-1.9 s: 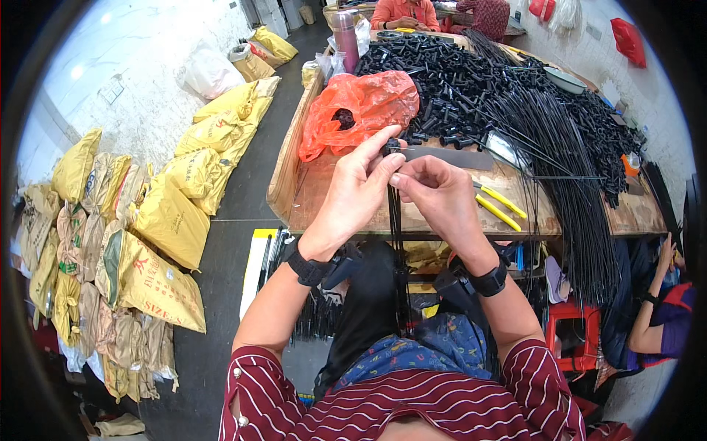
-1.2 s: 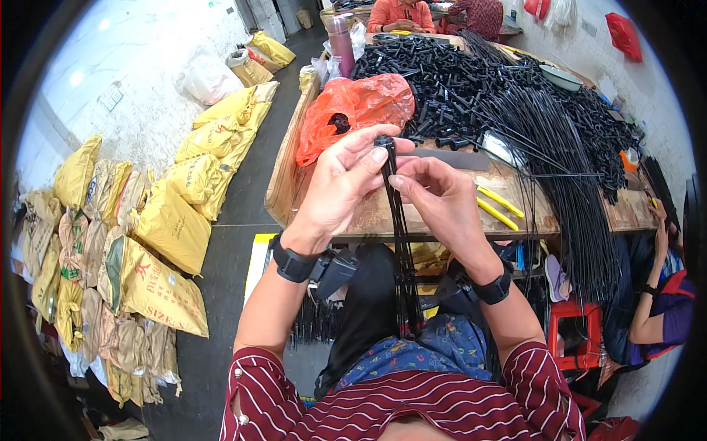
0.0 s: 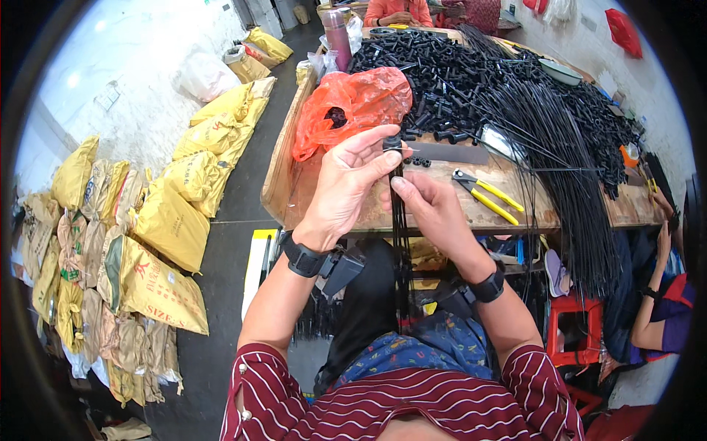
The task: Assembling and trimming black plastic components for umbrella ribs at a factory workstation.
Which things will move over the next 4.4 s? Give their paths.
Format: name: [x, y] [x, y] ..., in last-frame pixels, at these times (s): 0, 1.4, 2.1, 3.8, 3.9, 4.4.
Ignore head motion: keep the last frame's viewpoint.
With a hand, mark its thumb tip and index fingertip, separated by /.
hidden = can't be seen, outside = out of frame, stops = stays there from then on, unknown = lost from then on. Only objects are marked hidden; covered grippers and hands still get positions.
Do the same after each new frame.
bundle of black umbrella ribs: [400, 232] [411, 237] [453, 204] [404, 229] stops
yellow-handled pliers: [484, 193] [467, 203] [511, 167] [456, 173] [455, 173] [449, 200]
left hand: [396, 155]/[396, 125] [417, 154]/[433, 150] [467, 78]/[485, 86] [402, 132]/[415, 136] [401, 134]/[413, 135] [398, 130]/[429, 134]
right hand: [400, 181]/[397, 175] [462, 200]/[446, 205] [505, 154]/[489, 177] [454, 174]/[444, 138] [455, 173]/[443, 138] [432, 199]/[431, 204]

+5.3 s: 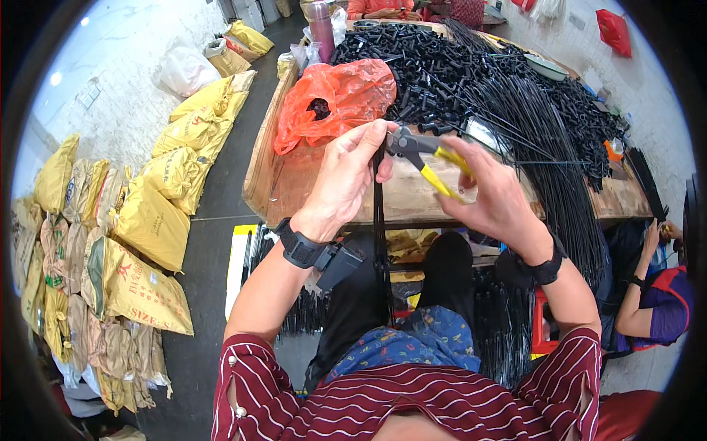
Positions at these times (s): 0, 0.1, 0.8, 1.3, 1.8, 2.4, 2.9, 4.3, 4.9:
bundle of black umbrella ribs: [379, 223] [379, 222] [385, 231] [388, 229] [395, 230] [394, 229] [387, 230] [390, 233] [392, 233]
yellow-handled pliers: [440, 165] [443, 154] [409, 191] [434, 191] [453, 178] [451, 174] [447, 171] [449, 190] [456, 191]
left hand: [377, 123]/[400, 130] [374, 123]/[399, 128] [377, 135]/[394, 141] [381, 136]/[402, 141] [394, 137]/[415, 140] [395, 137]/[413, 139] [387, 137]/[409, 144] [392, 138]/[415, 148] [398, 139]/[417, 153]
right hand: [445, 199]/[444, 148] [460, 179]/[459, 135] [415, 206]/[404, 214] [432, 189]/[411, 197] [445, 182]/[439, 152] [456, 175]/[443, 145] [458, 203]/[456, 154] [464, 179]/[436, 192] [462, 181]/[439, 207]

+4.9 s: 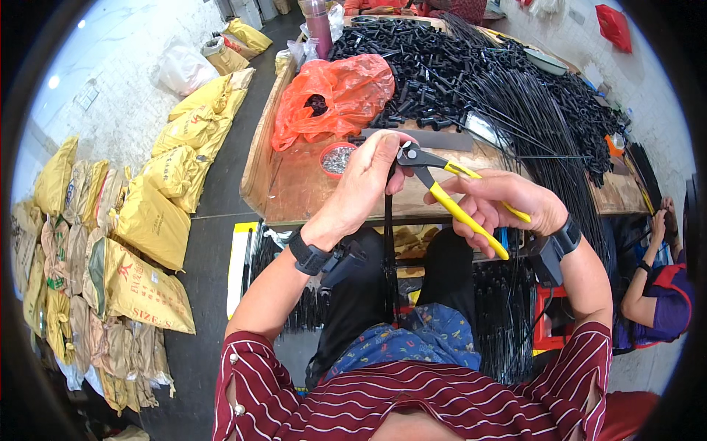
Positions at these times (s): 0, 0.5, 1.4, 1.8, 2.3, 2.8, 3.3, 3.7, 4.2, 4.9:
bundle of black umbrella ribs: [389, 228] [385, 227] [385, 231] [387, 234] [384, 231] [383, 231] [375, 231] [321, 236] [310, 226] [341, 222]
yellow-handled pliers: [454, 185] [443, 193] [446, 183] [464, 171] [449, 186] [445, 188] [432, 180] [378, 145] [345, 147] [371, 123]
left hand: [394, 133]/[414, 147] [373, 129]/[404, 139] [377, 134]/[408, 142] [390, 136]/[420, 151] [387, 137]/[414, 145] [388, 139]/[412, 143] [370, 138]/[393, 143] [269, 155]/[300, 160] [273, 156]/[297, 157] [313, 133]/[336, 134]
right hand: [460, 175]/[437, 202] [445, 195]/[425, 205] [453, 183]/[436, 185] [474, 163]/[451, 178] [456, 188]/[436, 182] [451, 195]/[435, 190] [432, 178]/[421, 194] [377, 164]/[384, 153] [350, 161]/[354, 149] [348, 135]/[349, 130]

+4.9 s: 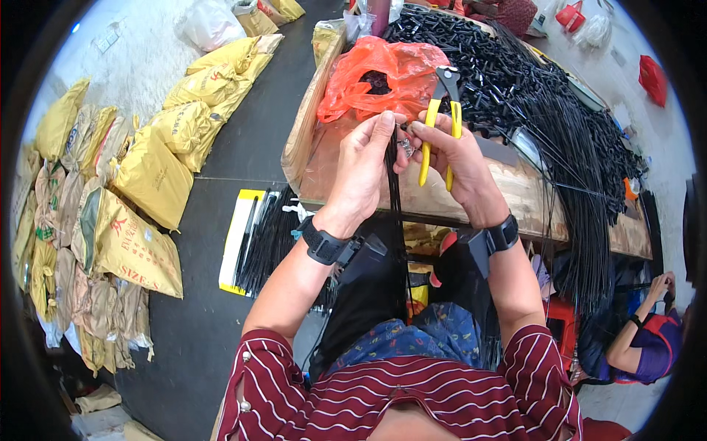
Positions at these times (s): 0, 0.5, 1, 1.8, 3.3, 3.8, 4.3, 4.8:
bundle of black umbrella ribs: [395, 215] [416, 220] [422, 223] [427, 226] [453, 224] [430, 221] [429, 222] [438, 222]
yellow-handled pliers: [443, 119] [468, 117] [485, 119] [485, 120] [509, 128] [478, 145] [470, 157] [497, 185]
left hand: [385, 114]/[406, 121] [419, 116]/[436, 121] [432, 120]/[450, 125] [435, 117]/[457, 123] [476, 120]/[490, 128] [431, 109]/[446, 120] [433, 114]/[456, 126] [455, 122]/[472, 129]
right hand: [417, 124]/[416, 120] [437, 122]/[437, 115] [448, 129]/[456, 117] [457, 136]/[452, 122] [486, 138]/[488, 133] [472, 153]/[473, 144] [462, 168]/[467, 167] [495, 178]/[485, 196]

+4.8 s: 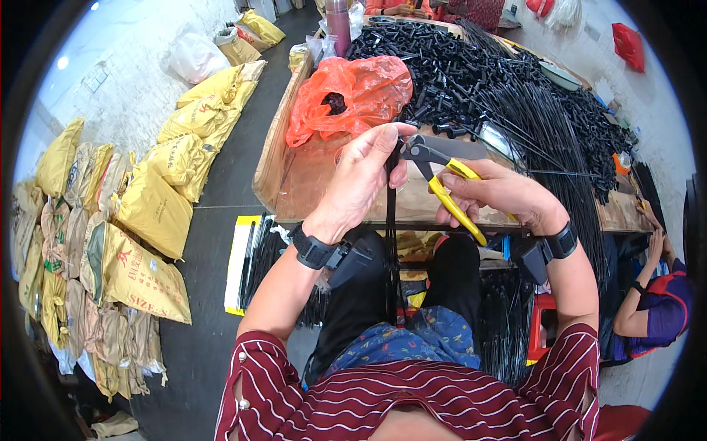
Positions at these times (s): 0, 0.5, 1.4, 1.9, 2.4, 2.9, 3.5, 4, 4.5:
bundle of black umbrella ribs: [391, 226] [390, 228] [388, 231] [391, 232] [394, 232] [395, 231] [395, 235] [373, 235] [365, 227]
yellow-handled pliers: [449, 182] [461, 170] [448, 198] [450, 203] [461, 195] [461, 197] [457, 206] [462, 177] [429, 164]
left hand: [391, 129]/[416, 132] [401, 138]/[417, 138] [406, 135]/[422, 147] [400, 133]/[427, 146] [411, 135]/[431, 145] [413, 136]/[432, 149] [411, 136]/[435, 152] [364, 134]/[389, 142] [341, 135]/[368, 141]
right hand: [443, 175]/[440, 195] [454, 169]/[448, 181] [444, 193]/[439, 206] [449, 201]/[432, 206] [461, 189]/[443, 195] [457, 195]/[439, 205] [456, 202]/[442, 221] [443, 192]/[447, 194] [426, 179]/[432, 173]

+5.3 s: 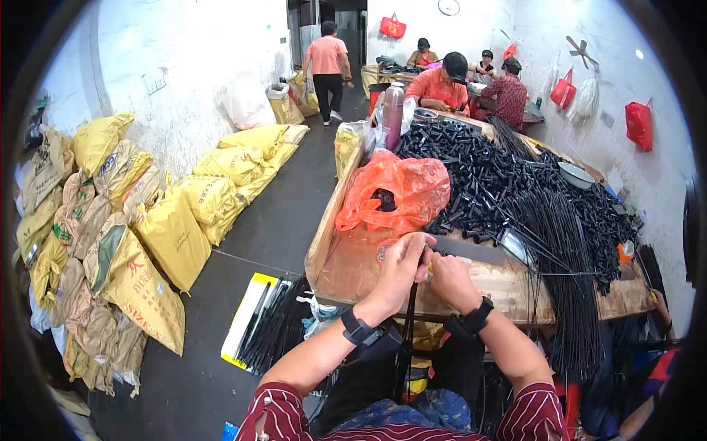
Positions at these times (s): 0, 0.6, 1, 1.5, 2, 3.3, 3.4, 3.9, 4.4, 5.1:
bundle of black umbrella ribs: [410, 314] [418, 307] [417, 309] [423, 306] [436, 303] [446, 306] stops
yellow-handled pliers: [432, 265] [451, 249] [434, 255] [476, 239] [493, 232] stops
left hand: [420, 233]/[435, 242] [427, 220]/[441, 227] [427, 221]/[440, 228] [439, 221]/[448, 225] [461, 220]/[464, 226] [468, 223]/[480, 229] stops
right hand: [435, 269]/[437, 266] [446, 264]/[452, 260] [441, 263]/[441, 259] [457, 249]/[460, 244] [472, 237]/[475, 234] [482, 233]/[480, 228] [480, 234]/[479, 227] [480, 236]/[477, 229] stops

